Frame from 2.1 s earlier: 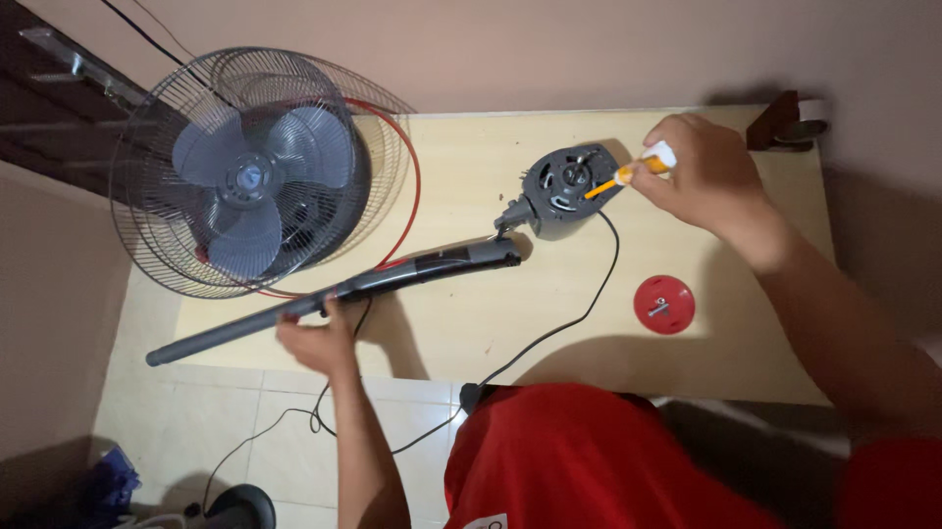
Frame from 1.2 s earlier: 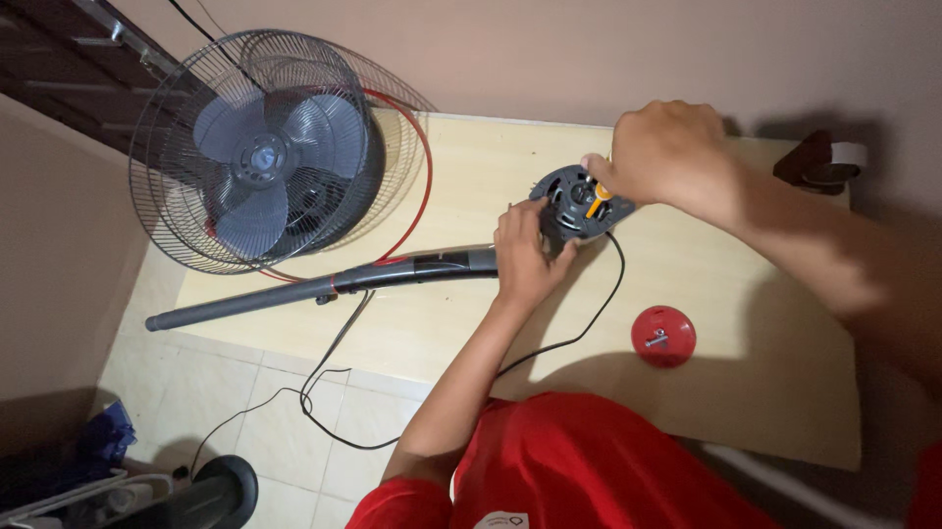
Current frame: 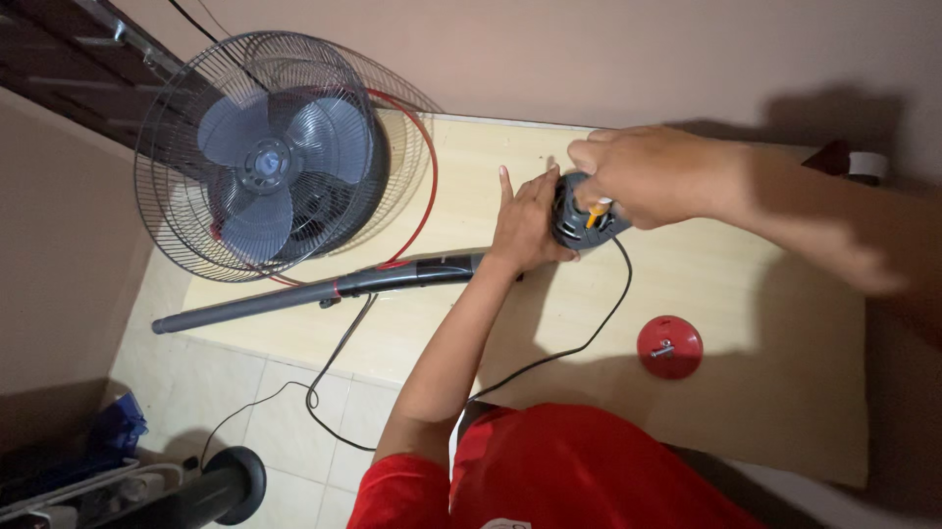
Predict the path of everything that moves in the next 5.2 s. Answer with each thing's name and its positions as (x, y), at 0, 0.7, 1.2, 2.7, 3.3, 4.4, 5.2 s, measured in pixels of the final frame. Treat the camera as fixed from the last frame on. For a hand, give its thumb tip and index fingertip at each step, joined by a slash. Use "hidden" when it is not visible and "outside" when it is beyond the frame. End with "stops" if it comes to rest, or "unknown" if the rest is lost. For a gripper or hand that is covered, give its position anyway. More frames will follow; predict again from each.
orange and white screwdriver: (601, 207) (601, 196) (593, 188) (590, 184) (594, 188) (598, 190) (597, 177)
dark grey fan motor housing: (586, 212) (584, 209) (579, 212) (575, 229) stops
left hand: (574, 262)/(550, 166) (573, 258)/(547, 165) (584, 224)/(576, 151) (597, 196)/(585, 176) (600, 207)/(611, 173) (595, 204)/(595, 149) (608, 193)/(577, 185)
right hand: (626, 205)/(600, 210) (599, 207)/(596, 159) (596, 203)/(581, 152) (580, 171)/(608, 150) (604, 182)/(590, 163) (600, 175)/(609, 147) (571, 180)/(602, 151)

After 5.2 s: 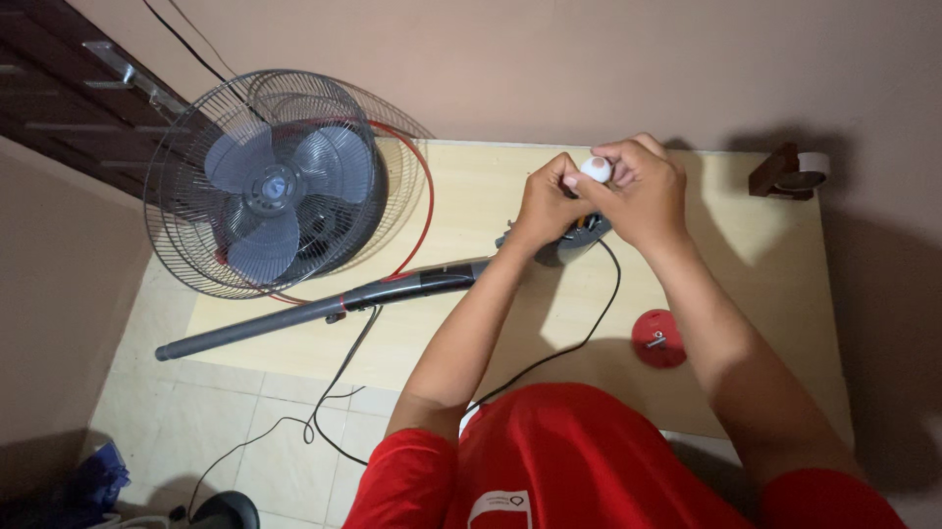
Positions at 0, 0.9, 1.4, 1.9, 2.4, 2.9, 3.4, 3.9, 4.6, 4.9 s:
left hand: (600, 195)/(572, 189) (598, 208)/(596, 182) (599, 208)/(598, 174) (594, 202)/(577, 192) (596, 211)/(593, 175) (597, 206)/(589, 191) (594, 205)/(598, 178) (589, 196)/(589, 177) stops
right hand: (571, 179)/(597, 154) (598, 178)/(610, 148) (597, 180)/(602, 150) (584, 180)/(595, 151) (594, 187)/(595, 154) (584, 184)/(603, 147) (601, 181)/(604, 149) (584, 178)/(596, 148) (597, 169)/(587, 144) (597, 164)/(587, 127)

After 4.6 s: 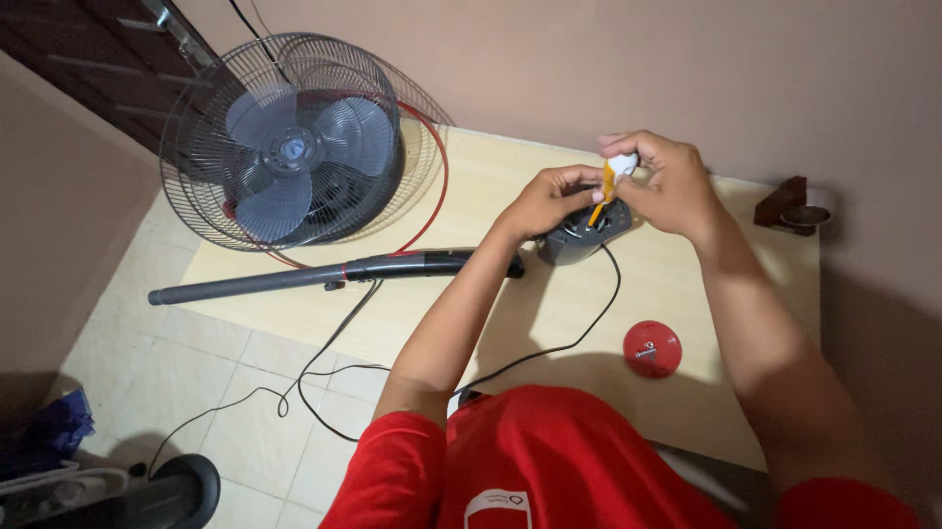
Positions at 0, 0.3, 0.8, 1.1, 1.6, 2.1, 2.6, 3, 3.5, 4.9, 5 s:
left hand: (602, 196)/(613, 179) (604, 196)/(608, 180) (600, 201)/(607, 179) (600, 200)/(613, 190) (609, 206)/(602, 184) (601, 202)/(613, 186) (607, 208)/(602, 184) (603, 205)/(617, 189) (610, 210)/(605, 185) (582, 208)/(580, 168) (576, 211)/(574, 171)
right hand: (618, 178)/(612, 153) (619, 173)/(615, 136) (601, 178)/(606, 144) (615, 177)/(598, 148) (594, 173)/(618, 143) (616, 173)/(600, 151) (595, 171)/(622, 149) (621, 172)/(610, 142) (598, 171)/(616, 148) (620, 182)/(619, 139) (622, 179)/(620, 138)

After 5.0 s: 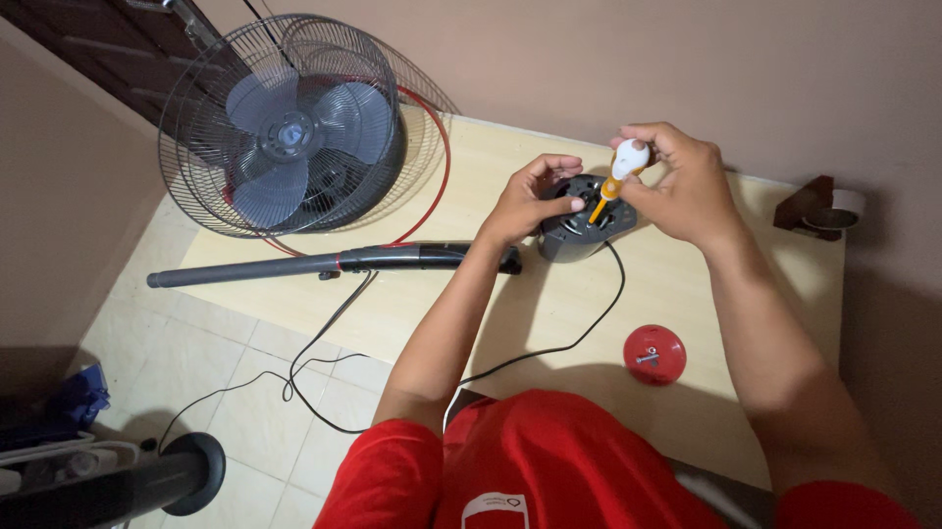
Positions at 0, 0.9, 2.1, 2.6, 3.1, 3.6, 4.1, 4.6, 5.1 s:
left hand: (578, 205)/(578, 164) (569, 219)/(568, 182) (562, 216)/(557, 186) (600, 217)/(603, 193) (610, 211)/(585, 207) (595, 212)/(598, 197) (596, 213)/(588, 202) (564, 202)/(558, 195) (562, 210)/(557, 201)
right hand: (624, 175)/(624, 131) (628, 173)/(627, 129) (634, 167)/(647, 129) (639, 175)/(617, 179) (600, 172)/(634, 152) (624, 168)/(614, 135) (598, 178)/(624, 162) (613, 190)/(624, 153) (622, 188)/(631, 154)

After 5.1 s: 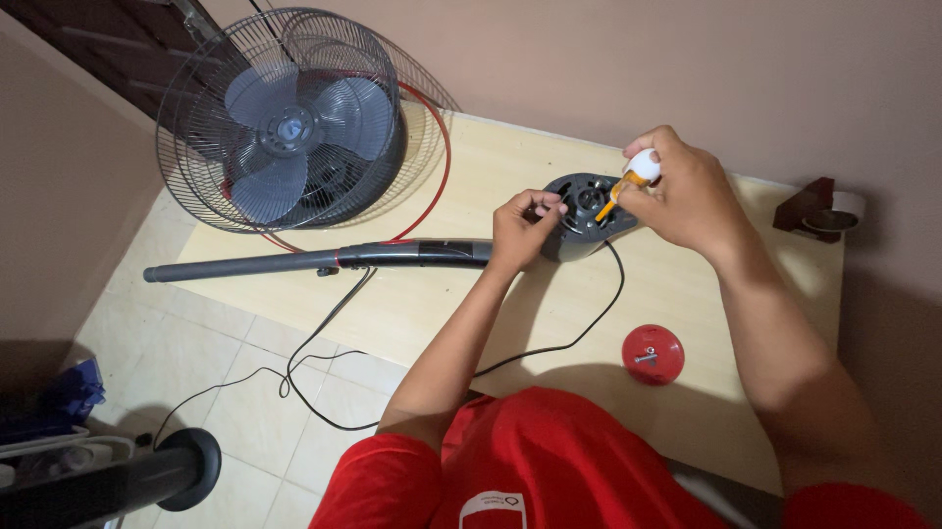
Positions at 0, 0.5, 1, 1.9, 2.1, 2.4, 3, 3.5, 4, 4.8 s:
orange and white screwdriver: (627, 184) (623, 185) (622, 185) (652, 165) (649, 166) (647, 165) (629, 167) (624, 171) (630, 181) (625, 172)
left hand: (562, 209)/(558, 199) (564, 212)/(560, 202) (563, 213)/(559, 202) (558, 214)/(555, 204) (558, 214)/(555, 203) (558, 213)/(555, 203) (586, 248)/(552, 188) stops
right hand: (625, 189)/(634, 154) (622, 190)/(632, 158) (622, 191)/(633, 158) (648, 167)/(670, 138) (647, 165)/(668, 138) (641, 160)/(666, 138) (621, 138)/(662, 143) (612, 173)/(623, 153) (648, 201)/(619, 162) (636, 176)/(621, 162)

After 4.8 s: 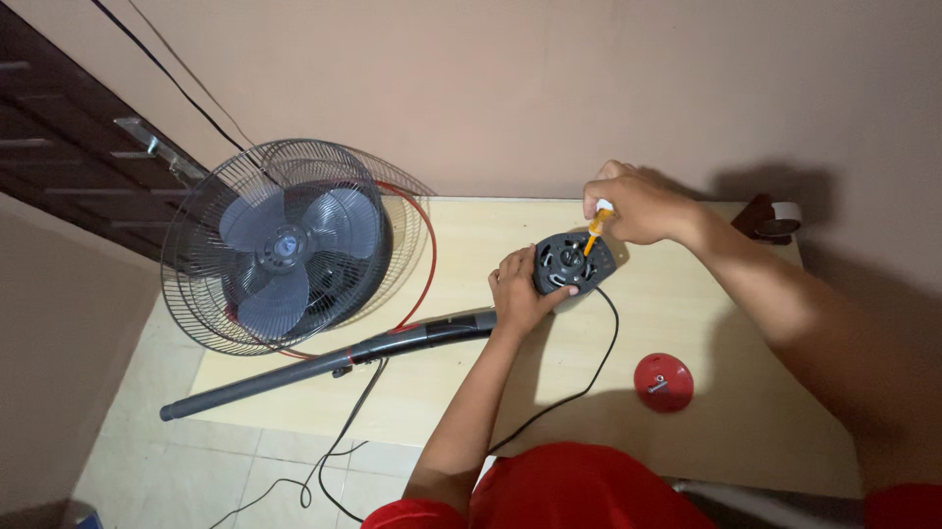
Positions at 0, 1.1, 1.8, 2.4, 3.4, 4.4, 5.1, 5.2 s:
right hand: (608, 226)/(593, 216) (603, 234)/(586, 191) (611, 233)/(582, 218) (591, 223)/(595, 198) (595, 224)/(587, 197) (617, 241)/(595, 219) (624, 248)/(599, 223) (619, 250)/(593, 233)

